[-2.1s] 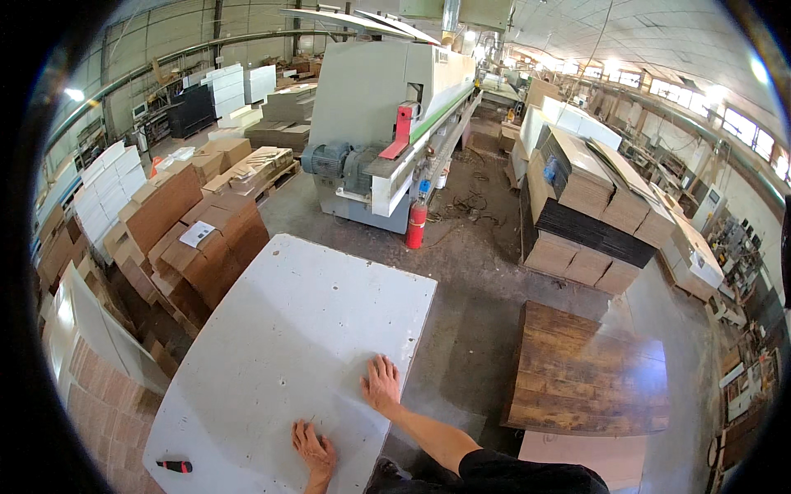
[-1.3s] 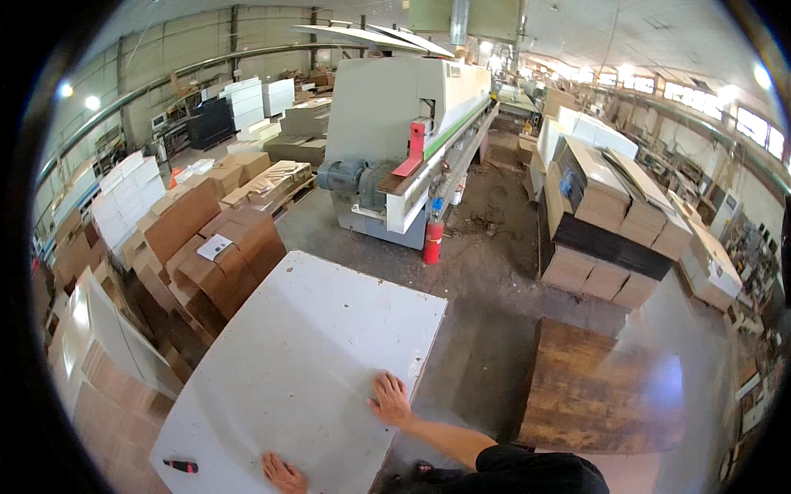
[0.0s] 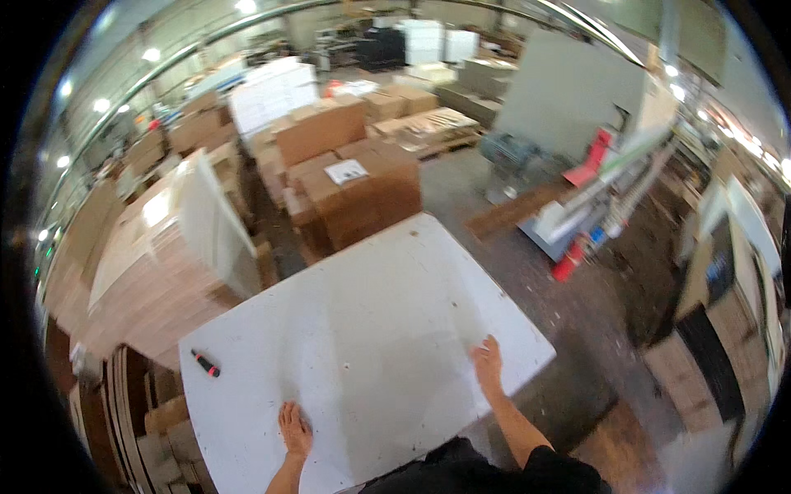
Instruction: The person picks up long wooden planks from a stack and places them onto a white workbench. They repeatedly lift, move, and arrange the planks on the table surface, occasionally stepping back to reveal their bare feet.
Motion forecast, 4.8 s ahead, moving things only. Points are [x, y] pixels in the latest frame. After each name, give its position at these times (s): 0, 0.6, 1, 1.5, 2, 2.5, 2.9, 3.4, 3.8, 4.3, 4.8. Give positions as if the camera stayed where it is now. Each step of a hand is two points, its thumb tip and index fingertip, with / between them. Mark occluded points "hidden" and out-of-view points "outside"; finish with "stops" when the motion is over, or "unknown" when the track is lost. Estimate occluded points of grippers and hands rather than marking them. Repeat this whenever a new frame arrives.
long dark wooden plank: [517, 210] [496, 225] [468, 238] [443, 252] [417, 287] [388, 362] [380, 366] [379, 398] [320, 434] [292, 449] [301, 433]
left hand: [304, 421]/[297, 406] [345, 443]/[333, 433] [328, 415]/[316, 409] [348, 337]/[336, 324] [347, 309]/[335, 292] [332, 404]/[332, 399] [303, 432]/[310, 418] [304, 451]/[312, 439] [317, 452]/[321, 440] [333, 454]/[331, 431] [316, 432]/[319, 421]
right hand: [473, 349]/[488, 336] [501, 221]/[502, 226] [520, 211]/[515, 219] [489, 230]/[481, 238] [415, 292]/[407, 295] [343, 414]/[338, 410] [358, 411]/[358, 409] [360, 413]/[361, 414] [374, 420]/[375, 418] [377, 423]/[378, 433] outside

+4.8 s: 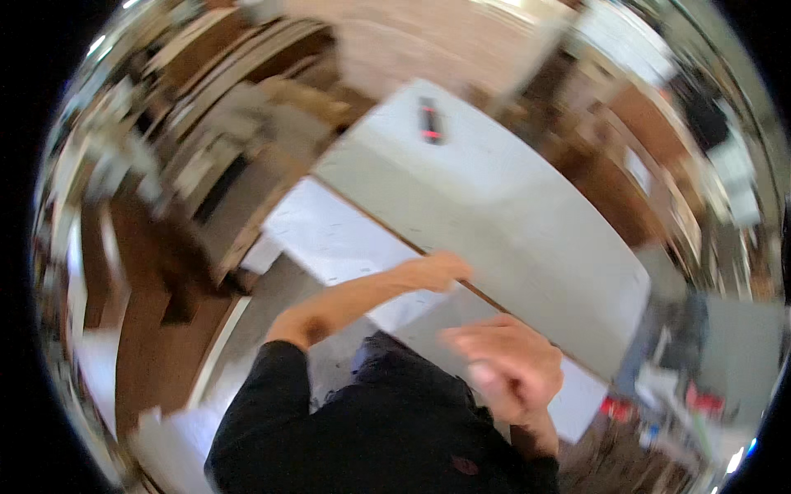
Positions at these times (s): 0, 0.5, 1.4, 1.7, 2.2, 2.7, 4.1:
long dark wooden plank: [470, 287] [500, 304] [500, 302] [505, 302] [523, 313] [493, 295] [470, 281]
long dark wooden plank: hidden hidden [703, 391] [703, 391] [703, 391] [703, 391] [623, 294]
left hand: [448, 283]/[462, 281] [458, 275]/[457, 271] [452, 276]/[452, 271] [455, 275]/[455, 270] [452, 269]/[453, 262] [448, 272]/[445, 265] [454, 274]/[452, 266]
right hand: [468, 371]/[456, 357] outside/[612, 474] [580, 333]/[574, 342] [578, 333]/[572, 341] [577, 323]/[572, 332] [631, 349]/[634, 343] [641, 328]/[650, 316]

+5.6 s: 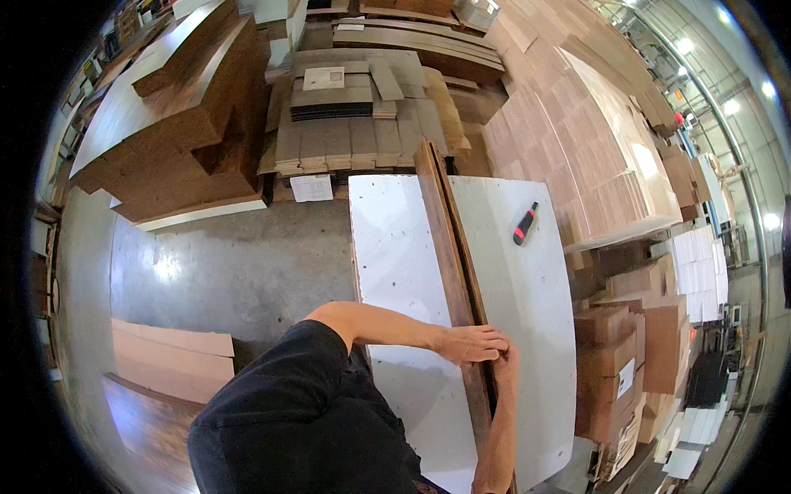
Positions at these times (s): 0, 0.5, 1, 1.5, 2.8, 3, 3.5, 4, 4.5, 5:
long dark wooden plank: [460, 315] [479, 405] [486, 414] [477, 424] [447, 367] [455, 400] [457, 444] [448, 376] [447, 359] [445, 359]
long dark wooden plank: [476, 309] [529, 455] [522, 463] [522, 476] [481, 412] [479, 426] outside [495, 427] [487, 400] [482, 398]
left hand: [479, 367]/[492, 358] [459, 354]/[474, 349] [470, 336]/[485, 326] [453, 345]/[462, 332] [434, 337]/[446, 320] [444, 339]/[455, 326] [428, 319]/[442, 299] [438, 342]/[449, 322] stops
right hand: [497, 344]/[498, 332] [483, 465]/[494, 463] outside outside outside outside outside outside stops

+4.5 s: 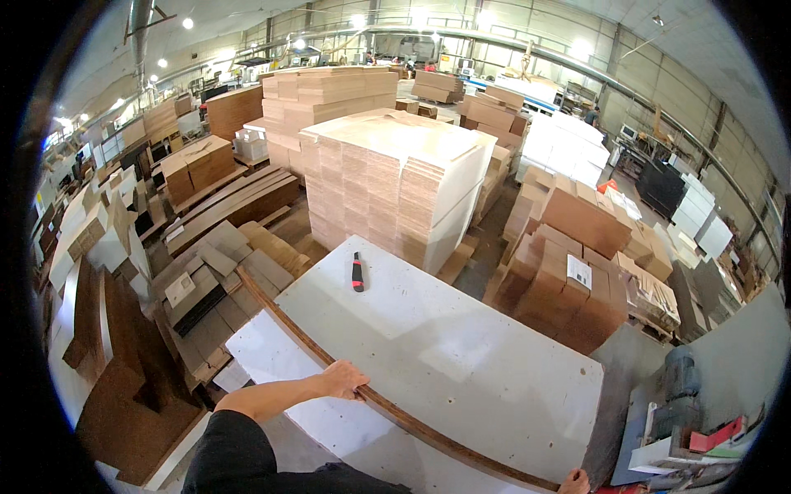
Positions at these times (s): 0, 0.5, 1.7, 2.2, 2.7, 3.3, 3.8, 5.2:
long dark wooden plank: [383, 406] [383, 407] [431, 443] [427, 450] [374, 404] [377, 399] [339, 373] [442, 415]
long dark wooden plank: [386, 403] [386, 404] [435, 440] [429, 447] [377, 402] [380, 396] [340, 364] [446, 412]
long dark wooden plank: hidden [675, 430] [675, 430] [635, 400] [555, 391] [475, 374] [334, 358] [474, 419]
left hand: [362, 402]/[357, 384] [363, 404]/[359, 385] [346, 395]/[346, 378] [344, 397]/[340, 382] [358, 403]/[354, 386] [368, 402]/[364, 386] [370, 399]/[382, 354] [365, 381]/[369, 360]
right hand: [574, 470]/[579, 471] [576, 470]/[578, 472] [573, 469]/[574, 469] [632, 431]/[639, 426] [627, 407]/[632, 408] [567, 384]/[574, 378] [429, 362]/[437, 361] [462, 432]/[475, 422]

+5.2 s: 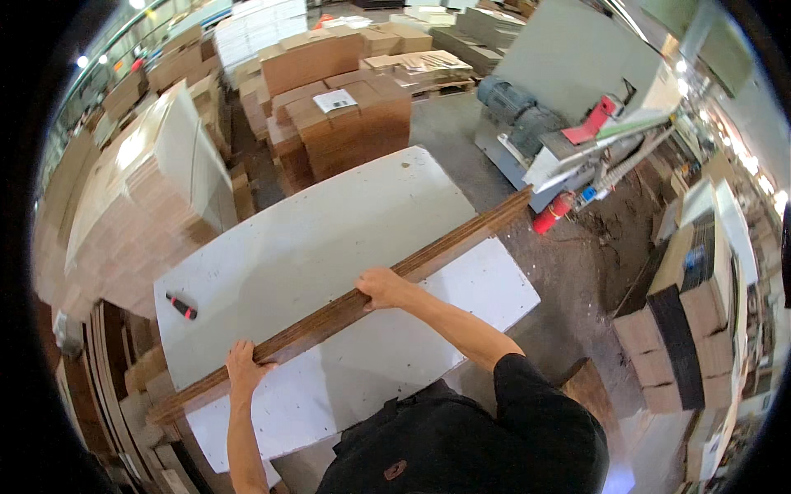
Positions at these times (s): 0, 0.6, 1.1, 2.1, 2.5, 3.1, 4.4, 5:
long dark wooden plank: [340, 317] [390, 289] [398, 284] [395, 293] [390, 300] [366, 313] [308, 348] [343, 328]
long dark wooden plank: [339, 312] [389, 285] [397, 281] [394, 289] [389, 296] [365, 309] [305, 344] [341, 325]
long dark wooden plank: [337, 308] [392, 277] [402, 272] [398, 281] [393, 288] [365, 305] [298, 343] [340, 320]
left hand: [273, 367]/[254, 354] [269, 372]/[251, 357] [282, 368]/[265, 345] [281, 372]/[262, 363] [280, 375]/[262, 367] [285, 375]/[266, 367] [295, 365]/[279, 355] [289, 371]/[272, 364]
right hand: [368, 310]/[366, 292] [534, 200]/[540, 192] [527, 199]/[521, 199] [531, 208]/[524, 210] [533, 211]/[525, 216] [434, 265]/[434, 247] [432, 285]/[436, 262] [424, 287]/[428, 266]

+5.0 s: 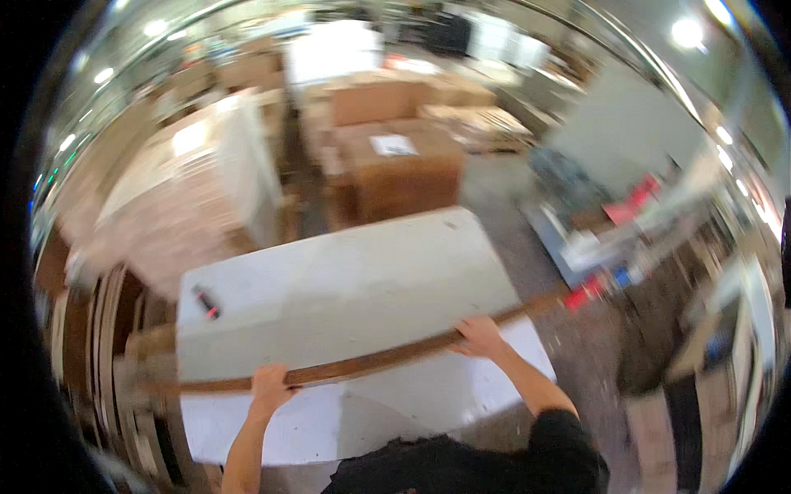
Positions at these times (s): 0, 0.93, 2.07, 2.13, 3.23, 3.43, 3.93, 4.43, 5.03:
long dark wooden plank: [365, 367] [389, 363] [332, 381] [334, 378] [313, 370] [276, 365] [267, 372] [260, 379] [357, 364]
long dark wooden plank: [365, 363] [389, 359] [332, 377] [333, 374] [313, 363] [272, 362] [266, 366] [258, 373] [357, 358]
long dark wooden plank: [365, 359] [389, 356] [331, 374] [333, 371] [313, 359] [270, 358] [264, 360] [257, 367] [357, 354]
long dark wooden plank: [590, 220] [590, 220] [493, 247] [492, 242] [299, 362] [240, 388] [203, 402] [174, 430] [347, 351]
left hand: [301, 390]/[286, 378] [294, 391]/[279, 377] [305, 392]/[287, 379] [306, 393]/[288, 380] [313, 379]/[300, 364] [314, 376]/[300, 358] [314, 373]/[302, 358] [311, 375]/[292, 353] [304, 385]/[291, 360]
right hand: [452, 348]/[461, 330] [529, 286]/[540, 259] [559, 242]/[564, 227] [555, 236]/[563, 225] [406, 303]/[394, 294] [353, 318]/[343, 310] [296, 343]/[289, 337] [283, 335]/[283, 342] [466, 344]/[468, 335]

